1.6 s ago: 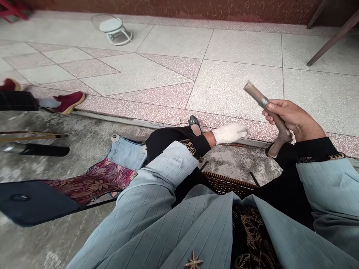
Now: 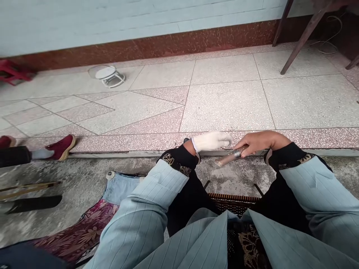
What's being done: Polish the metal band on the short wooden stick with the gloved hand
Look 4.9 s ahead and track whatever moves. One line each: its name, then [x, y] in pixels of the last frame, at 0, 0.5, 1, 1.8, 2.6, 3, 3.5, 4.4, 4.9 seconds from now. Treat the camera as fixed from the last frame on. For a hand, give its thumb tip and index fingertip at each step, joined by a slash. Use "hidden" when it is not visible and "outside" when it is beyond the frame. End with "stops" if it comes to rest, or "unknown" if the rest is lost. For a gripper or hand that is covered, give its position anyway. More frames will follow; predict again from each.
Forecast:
short bent wooden stick with metal band: [241, 152] [245, 122] [244, 134] [241, 139] [242, 128] [242, 157] [245, 124] [250, 121] [245, 135]
left hand: [229, 144]/[229, 146] [232, 144]/[230, 148] [231, 139]/[232, 143] [229, 145]/[227, 146] [234, 148]/[234, 153] [232, 152]/[232, 154] [234, 148]/[234, 151] [235, 145]/[235, 151] [231, 145]/[229, 149]
right hand: [243, 153]/[237, 152] [242, 127]/[241, 127] [242, 141]/[234, 138] [240, 144]/[242, 143] [237, 133]/[238, 129] [244, 160]/[243, 160] [238, 124]/[243, 128] [243, 119]/[246, 124] [243, 141]/[245, 141]

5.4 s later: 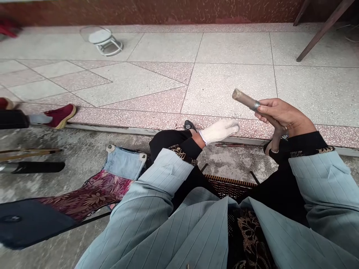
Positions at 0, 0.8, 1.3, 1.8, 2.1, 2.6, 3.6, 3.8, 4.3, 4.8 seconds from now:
short bent wooden stick with metal band: [261, 110] [251, 129] [250, 115] [238, 145] [248, 115] [243, 121] [249, 116] [247, 126] [249, 115] [245, 120]
left hand: [238, 127]/[237, 133] [235, 131]/[236, 134] [238, 139]/[234, 145] [229, 128]/[227, 132] [233, 129]/[231, 136] [236, 140]/[232, 144] [239, 140]/[236, 146] [234, 133]/[233, 139] [233, 127]/[232, 134] [238, 138]/[235, 143]
right hand: [254, 110]/[257, 116] [247, 133]/[241, 134] [245, 117]/[246, 117] [239, 150]/[237, 150] [243, 117]/[245, 122] [240, 125]/[244, 127] [246, 120]/[250, 121] [244, 131]/[248, 132] [245, 119]/[246, 123] [242, 126]/[246, 126]

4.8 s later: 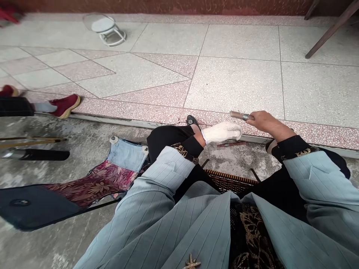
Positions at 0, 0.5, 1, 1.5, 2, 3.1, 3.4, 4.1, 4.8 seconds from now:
short bent wooden stick with metal band: [250, 117] [255, 114] [252, 111] [248, 132] [251, 112] [264, 109] [258, 113] [264, 89] [265, 98]
left hand: [242, 135]/[239, 139] [238, 124]/[236, 130] [240, 134]/[236, 139] [238, 127]/[238, 130] [239, 131]/[236, 136] [244, 136]/[240, 141] [241, 127]/[238, 131] [248, 100]/[245, 107] [245, 107]/[243, 114]
right hand: [246, 123]/[250, 123] [250, 118]/[252, 122] [249, 116]/[249, 116] [251, 137]/[244, 136] [251, 118]/[250, 116] [263, 115]/[261, 112] [258, 119]/[256, 115] [263, 98]/[255, 94] [264, 106]/[256, 107]

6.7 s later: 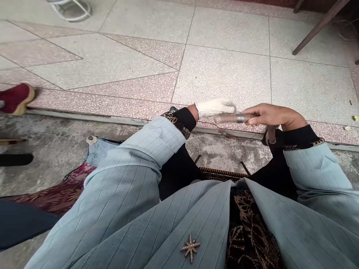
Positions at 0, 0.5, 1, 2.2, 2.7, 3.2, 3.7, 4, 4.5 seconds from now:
short bent wooden stick with metal band: [246, 118] [254, 98] [249, 130] [254, 102] [247, 119] [259, 96] [245, 134] [256, 106] [250, 110]
left hand: [236, 113]/[234, 116] [238, 119]/[235, 122] [239, 123]/[238, 125] [240, 111]/[237, 116] [237, 120]/[234, 123] [238, 117]/[234, 122] [235, 127]/[233, 129] [240, 113]/[237, 119] [236, 126]/[233, 129]
right hand: [249, 126]/[241, 124] [252, 104]/[253, 106] [253, 134]/[245, 130] [253, 100]/[250, 106] [246, 122]/[245, 123] [254, 97]/[251, 102] [245, 135]/[244, 134] [250, 108]/[249, 112] [248, 116]/[249, 116]

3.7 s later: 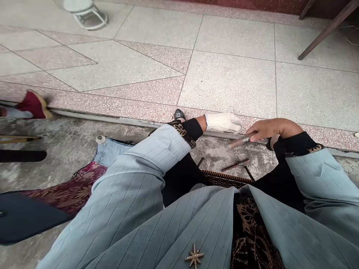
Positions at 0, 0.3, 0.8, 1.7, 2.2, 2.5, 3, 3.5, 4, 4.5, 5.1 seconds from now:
short bent wooden stick with metal band: [250, 138] [262, 110] [255, 114] [259, 106] [254, 125] [265, 99] [249, 129] [267, 99] [251, 133] [262, 103] [254, 121]
left hand: [240, 131]/[239, 133] [245, 117]/[242, 123] [241, 130]/[238, 133] [242, 129]/[238, 132] [241, 117]/[240, 120] [245, 119]/[242, 125] [241, 127]/[238, 130] [245, 121]/[242, 127] [241, 121]/[239, 124] [245, 126]/[240, 130] [242, 118]/[242, 120]
right hand: [251, 139]/[249, 138] [257, 112]/[255, 116] [253, 120]/[254, 120] [255, 110]/[256, 110] [253, 130]/[245, 127] [259, 98]/[258, 103] [250, 134]/[249, 134] [263, 100]/[262, 104] [253, 136]/[249, 135] [257, 102]/[256, 105] [254, 127]/[247, 126]

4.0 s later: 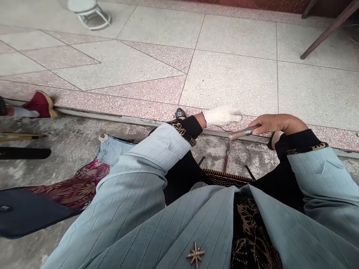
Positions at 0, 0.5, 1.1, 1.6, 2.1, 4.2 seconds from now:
short bent wooden stick with metal band: [252, 131] [263, 100] [256, 118] [259, 104] [258, 119] [261, 105]
right hand: [254, 134]/[250, 133] [258, 100]/[257, 103] [255, 124]/[248, 124] [253, 107]/[253, 108] [257, 124]/[251, 124] [256, 107]/[251, 110]

